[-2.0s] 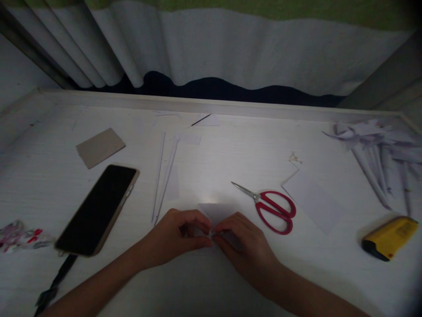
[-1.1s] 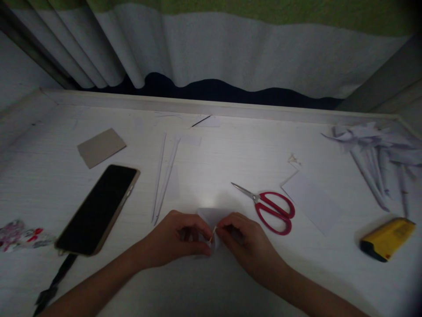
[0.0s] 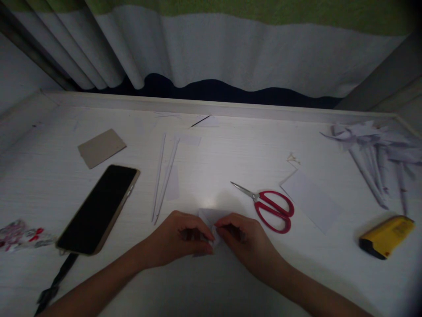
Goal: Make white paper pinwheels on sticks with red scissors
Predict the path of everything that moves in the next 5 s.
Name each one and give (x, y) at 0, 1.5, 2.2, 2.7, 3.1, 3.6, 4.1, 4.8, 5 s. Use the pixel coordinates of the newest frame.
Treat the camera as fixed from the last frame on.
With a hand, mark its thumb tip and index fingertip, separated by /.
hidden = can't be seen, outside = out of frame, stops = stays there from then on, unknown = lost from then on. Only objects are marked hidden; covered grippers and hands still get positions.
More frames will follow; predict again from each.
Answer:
left hand: (213, 252)/(212, 245) (215, 258)/(213, 235) (217, 261)/(214, 234) (216, 258)/(214, 236) (215, 248)/(210, 239) (215, 247)/(212, 236) (214, 258)/(210, 242) (214, 252)/(210, 241) (215, 252)/(210, 240)
right hand: (221, 230)/(214, 232) (220, 233)/(215, 233) (220, 233)/(216, 234) (220, 235)/(216, 235) (220, 238)/(216, 238) (221, 238)/(216, 237) (218, 243)/(215, 246) (220, 249)/(215, 248) (218, 252)/(216, 247)

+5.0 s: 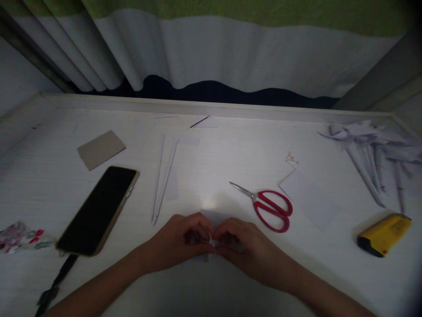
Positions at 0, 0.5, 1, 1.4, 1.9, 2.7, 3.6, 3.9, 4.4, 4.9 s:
white paper pinwheel: (212, 238) (211, 238) (208, 234) (213, 234) (213, 237) (212, 239) (212, 241) (211, 242) (213, 242) (212, 251)
left hand: (215, 252)/(209, 240) (212, 246)/(211, 238) (208, 253)/(213, 240) (213, 211)/(213, 202) (217, 221)/(233, 213) (216, 219)/(225, 214) (219, 224)/(219, 210) (220, 221)/(222, 213) (219, 221)/(225, 218) (207, 241)/(214, 236)
right hand: (217, 251)/(216, 246) (213, 249)/(212, 241) (215, 251)/(212, 249) (219, 259)/(205, 256) (221, 263)/(213, 264) (221, 255)/(214, 255) (222, 256)/(211, 260) (222, 257)/(212, 259) (225, 254)/(213, 258) (226, 260)/(216, 263)

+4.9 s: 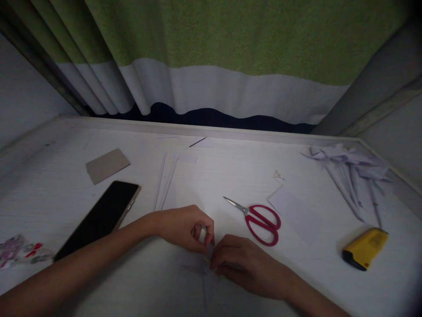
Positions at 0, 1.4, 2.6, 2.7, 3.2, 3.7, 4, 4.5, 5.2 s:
white paper pinwheel: (207, 262) (199, 292) (197, 300) (197, 300) (195, 300) (195, 298) (194, 297) (195, 299) (195, 295)
left hand: (203, 252)/(209, 248) (197, 279)/(201, 283) (195, 276)/(202, 287) (196, 277)/(202, 288) (194, 280)/(195, 294) (194, 279)/(198, 292) (193, 282)/(196, 293) (194, 280)/(198, 295) (198, 271)/(202, 292)
right hand: (220, 271)/(210, 275) (212, 304)/(205, 303) (208, 305)/(202, 300) (207, 306)/(202, 302) (206, 313)/(198, 312) (205, 311)/(198, 307) (205, 311)/(195, 307) (205, 304)/(196, 304) (207, 303)/(205, 294)

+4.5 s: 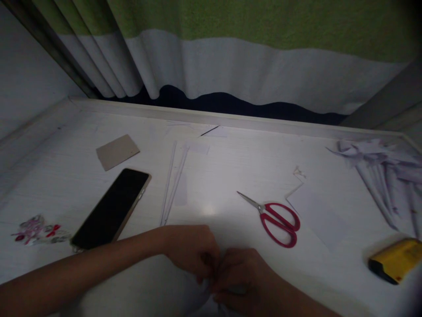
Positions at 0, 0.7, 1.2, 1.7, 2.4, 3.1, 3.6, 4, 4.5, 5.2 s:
left hand: (205, 275)/(210, 291) (210, 267)/(215, 290) (203, 271)/(214, 277) (208, 278)/(223, 267) (202, 277)/(212, 283) (205, 273)/(203, 288) (205, 280)/(205, 287) (209, 287)/(206, 290) (213, 280)/(214, 281) (211, 279)/(210, 284)
right hand: (218, 301)/(208, 299) (220, 300)/(217, 291) (216, 295)/(214, 286) (216, 292)/(221, 283) (218, 302)/(208, 296) (219, 300)/(211, 301) outside outside outside/(213, 316) (219, 312)/(211, 311)

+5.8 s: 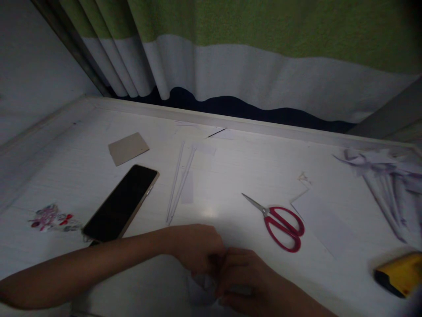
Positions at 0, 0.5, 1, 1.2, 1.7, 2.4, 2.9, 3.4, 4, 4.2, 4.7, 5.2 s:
white paper pinwheel: (208, 292) (207, 293) (208, 293) (209, 293) (209, 294) (207, 291) (206, 289) (209, 282) (219, 259) (222, 262) (231, 263) (235, 268)
left hand: (214, 275)/(211, 279) (215, 276)/(211, 278) (214, 275)/(213, 283) (214, 271)/(212, 277) (212, 277)/(215, 274) (213, 278)/(214, 276) (213, 278)/(225, 264) (223, 272)/(236, 249) (194, 242)/(212, 236) (203, 246)/(219, 235) (196, 255)/(204, 257) (199, 286)/(205, 276)
right hand: (221, 303)/(214, 303) (217, 303)/(213, 302) (214, 297)/(211, 298) (218, 302)/(219, 289) (220, 302)/(219, 280) (215, 293)/(217, 294) (217, 288)/(218, 279) (223, 280)/(225, 268) (231, 268)/(226, 246) (236, 273)/(229, 256) (256, 257)/(247, 255) (265, 264)/(256, 262)

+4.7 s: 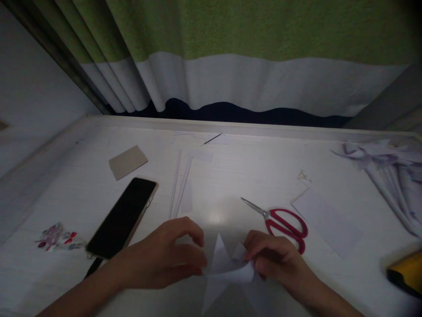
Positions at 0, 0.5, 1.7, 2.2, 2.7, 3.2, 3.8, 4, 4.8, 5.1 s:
white paper pinwheel: (230, 273) (234, 278) (227, 275) (222, 288) (217, 290) (217, 292) (215, 290) (214, 291) (211, 297) (210, 298)
left hand: (196, 266)/(204, 268) (199, 298)/(204, 288) (220, 279)/(225, 284) (211, 282)/(220, 288) (200, 287)/(211, 296) (203, 290)/(212, 297) (202, 283)/(211, 293) (200, 282)/(209, 294) stops
right hand: (254, 265)/(246, 263) (263, 272)/(255, 271) (234, 281)/(230, 284) (231, 287)/(228, 295) (229, 287)/(225, 295) (228, 287)/(226, 295) (227, 285)/(222, 293) (224, 288)/(220, 296) (221, 290)/(216, 300) (218, 292)/(212, 300)

